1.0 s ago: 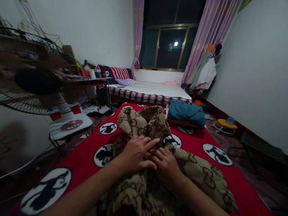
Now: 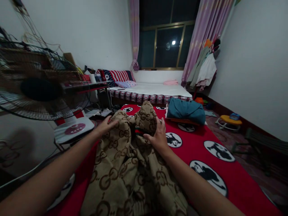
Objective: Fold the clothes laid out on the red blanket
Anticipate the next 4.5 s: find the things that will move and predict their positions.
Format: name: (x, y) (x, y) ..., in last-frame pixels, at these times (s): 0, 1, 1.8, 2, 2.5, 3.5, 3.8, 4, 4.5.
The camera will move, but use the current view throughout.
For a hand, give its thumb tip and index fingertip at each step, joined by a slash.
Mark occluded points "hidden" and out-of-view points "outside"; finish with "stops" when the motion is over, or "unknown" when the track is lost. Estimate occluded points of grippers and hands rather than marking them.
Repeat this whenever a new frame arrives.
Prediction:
brown patterned jacket: (133, 162) (144, 148) (144, 145) (144, 145) (144, 145) (144, 145) (142, 143) (139, 141) (146, 161)
left hand: (118, 120)/(114, 117) (140, 129)/(139, 118) (141, 136)/(142, 131) (141, 136)/(142, 131) (141, 136)/(142, 131) (140, 138)/(142, 134) (140, 161)/(144, 151) (124, 179)/(140, 159) unknown
right hand: (146, 133)/(156, 117) (166, 140)/(168, 134) (169, 146)/(168, 141) (169, 145)/(168, 141) (169, 145)/(168, 141) (173, 145)/(171, 138) (165, 175)/(159, 155) (180, 159)/(176, 157) (227, 195)/(216, 190)

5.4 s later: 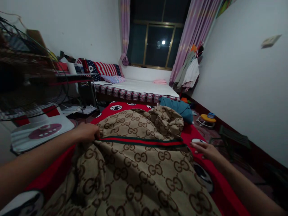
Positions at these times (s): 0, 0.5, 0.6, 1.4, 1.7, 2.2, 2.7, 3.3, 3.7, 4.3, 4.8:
brown patterned jacket: (137, 162) (141, 158) (141, 159) (141, 155) (141, 152) (140, 150) (142, 159) (141, 177) (140, 175) (137, 168) (137, 155)
left hand: (91, 137)/(99, 139) (141, 141)/(143, 134) (140, 140)/(143, 133) (141, 140)/(143, 133) (140, 139)/(143, 128) (142, 138)/(142, 130) (142, 138)/(141, 130) (107, 180)/(121, 158) outside/(105, 206) (108, 143)/(110, 142) (120, 125)/(115, 113)
right hand: (193, 144)/(191, 144) (164, 127)/(160, 120) (169, 127)/(162, 122) (160, 118)/(157, 115) (153, 116)/(155, 115) (144, 117)/(144, 110) (147, 131)/(149, 125) (174, 153)/(174, 151) (177, 156)/(177, 147) (174, 141)/(173, 140) (156, 125)/(156, 114)

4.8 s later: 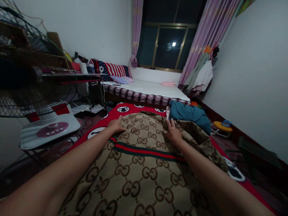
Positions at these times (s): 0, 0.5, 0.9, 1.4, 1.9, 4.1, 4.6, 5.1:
brown patterned jacket: (144, 167) (145, 166) (149, 166) (150, 175) (147, 174) (140, 173) (153, 183) (148, 178)
left hand: (127, 129)/(122, 116) (126, 122)/(126, 117) (145, 122)/(145, 113) (152, 144)/(149, 135) (140, 143)/(135, 135) (65, 117)/(58, 113) (167, 189)/(177, 182) (86, 197)/(91, 155)
right hand: (167, 133)/(167, 120) (165, 124)/(166, 123) (158, 123)/(163, 113) (155, 141)/(159, 135) (168, 145)/(171, 140) (151, 149)/(152, 141) (173, 163)/(168, 159) (163, 155)/(158, 148)

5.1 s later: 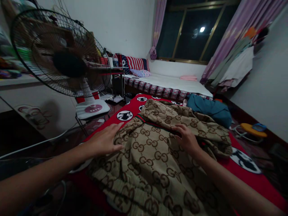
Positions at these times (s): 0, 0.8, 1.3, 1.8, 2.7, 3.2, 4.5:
brown patterned jacket: (162, 150) (170, 151) (175, 145) (177, 141) (173, 135) (176, 144) (179, 140)
left hand: (123, 146)/(124, 124) (133, 155)/(140, 136) (165, 199)/(165, 184) (164, 133)/(160, 122) (165, 134)/(162, 122) (164, 132)/(160, 123) (167, 124)/(164, 117)
right hand: (176, 136)/(172, 130) (181, 103)/(177, 101) (182, 117)/(180, 118) unknown

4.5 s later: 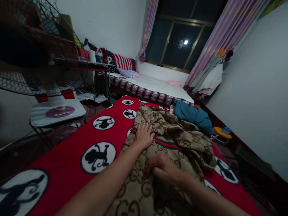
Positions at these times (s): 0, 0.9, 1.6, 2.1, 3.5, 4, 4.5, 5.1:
brown patterned jacket: (166, 153) (163, 154) (164, 154) (162, 161) outside (159, 161) (163, 149) (164, 150)
left hand: (154, 133)/(151, 125) (156, 135)/(154, 127) (152, 134)/(152, 128) (150, 132)/(152, 131) unknown
right hand: (155, 167)/(146, 172) (162, 118)/(160, 115) (153, 124)/(151, 121) (184, 138)/(186, 132) (215, 150)/(220, 131) unknown

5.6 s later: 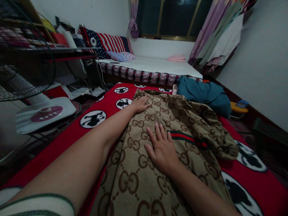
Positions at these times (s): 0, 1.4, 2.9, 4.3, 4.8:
brown patterned jacket: (166, 150) (166, 176) (168, 178) (164, 156) (163, 156)
left hand: (150, 106)/(149, 99) (135, 122)/(136, 114) (124, 184)/(137, 156) (150, 122)/(148, 113) (149, 122)/(148, 115)
right hand: (147, 144)/(148, 128) (121, 170)/(118, 176) outside (227, 129)/(224, 124) (234, 128)/(231, 123)

